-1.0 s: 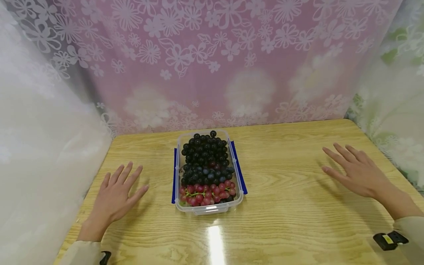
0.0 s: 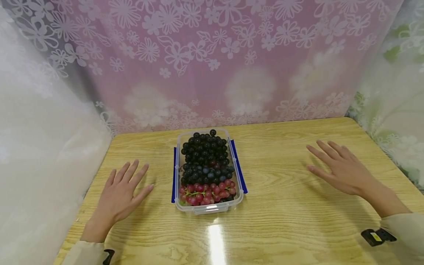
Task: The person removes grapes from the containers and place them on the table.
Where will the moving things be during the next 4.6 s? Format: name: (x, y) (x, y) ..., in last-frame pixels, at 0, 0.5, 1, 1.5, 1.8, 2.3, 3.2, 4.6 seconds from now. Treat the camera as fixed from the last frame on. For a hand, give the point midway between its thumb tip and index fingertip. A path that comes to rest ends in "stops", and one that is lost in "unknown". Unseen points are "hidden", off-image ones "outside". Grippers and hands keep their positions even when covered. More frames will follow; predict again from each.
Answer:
left hand: (155, 176) (160, 175) (165, 175) (169, 175) (171, 175) (173, 174) (178, 172) (185, 169)
right hand: (313, 158) (301, 160) unknown

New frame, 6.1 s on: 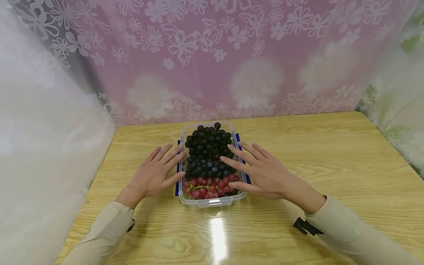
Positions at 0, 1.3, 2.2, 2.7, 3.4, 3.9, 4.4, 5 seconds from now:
right hand: (232, 172) (210, 163) (212, 168) (214, 169) (215, 170) (214, 173) (216, 171) (216, 162)

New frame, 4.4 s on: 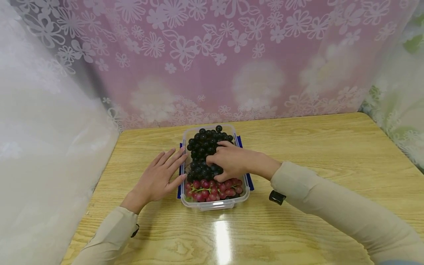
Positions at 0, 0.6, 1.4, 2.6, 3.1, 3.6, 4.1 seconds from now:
blue-black grape bunch: (213, 170) (214, 166) (219, 156) (259, 133) (259, 148) (255, 158) (253, 164)
right hand: (217, 174) (217, 164) (225, 149) (266, 128) (265, 143) (259, 155) (256, 161)

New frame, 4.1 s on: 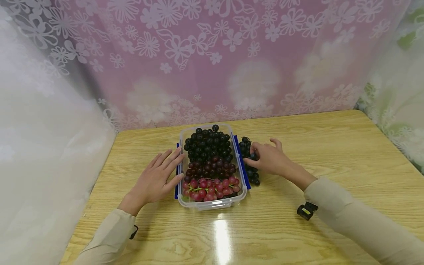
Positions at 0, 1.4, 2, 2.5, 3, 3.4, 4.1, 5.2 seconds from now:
right hand: (253, 158) (254, 152) (243, 148) (225, 162) (217, 179) (218, 184) (219, 188) (220, 188)

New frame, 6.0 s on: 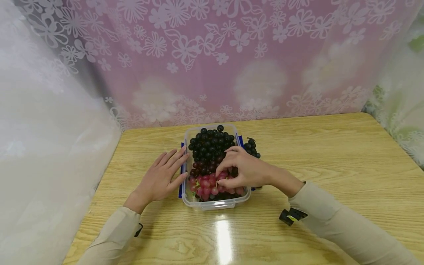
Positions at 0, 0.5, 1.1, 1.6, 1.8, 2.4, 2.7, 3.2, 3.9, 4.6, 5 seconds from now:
bright red grape bunch: (216, 185) (219, 177) (228, 159) (255, 134) (267, 129) (277, 137) (274, 144) (270, 151) (269, 160) stops
right hand: (223, 181) (224, 171) (237, 152) (265, 128) (277, 124) (282, 131) (279, 139) (275, 148) (272, 160) (271, 166) (272, 166)

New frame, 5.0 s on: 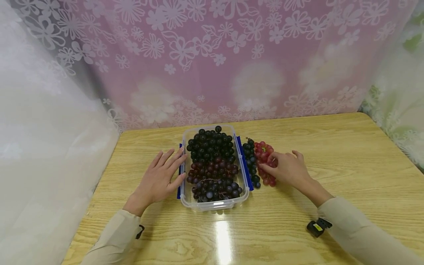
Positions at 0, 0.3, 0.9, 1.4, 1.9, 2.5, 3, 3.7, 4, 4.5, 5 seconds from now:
right hand: (270, 166) (271, 164) (270, 149) (254, 147) (232, 150) (218, 158) (212, 164) (211, 171) (213, 173) stops

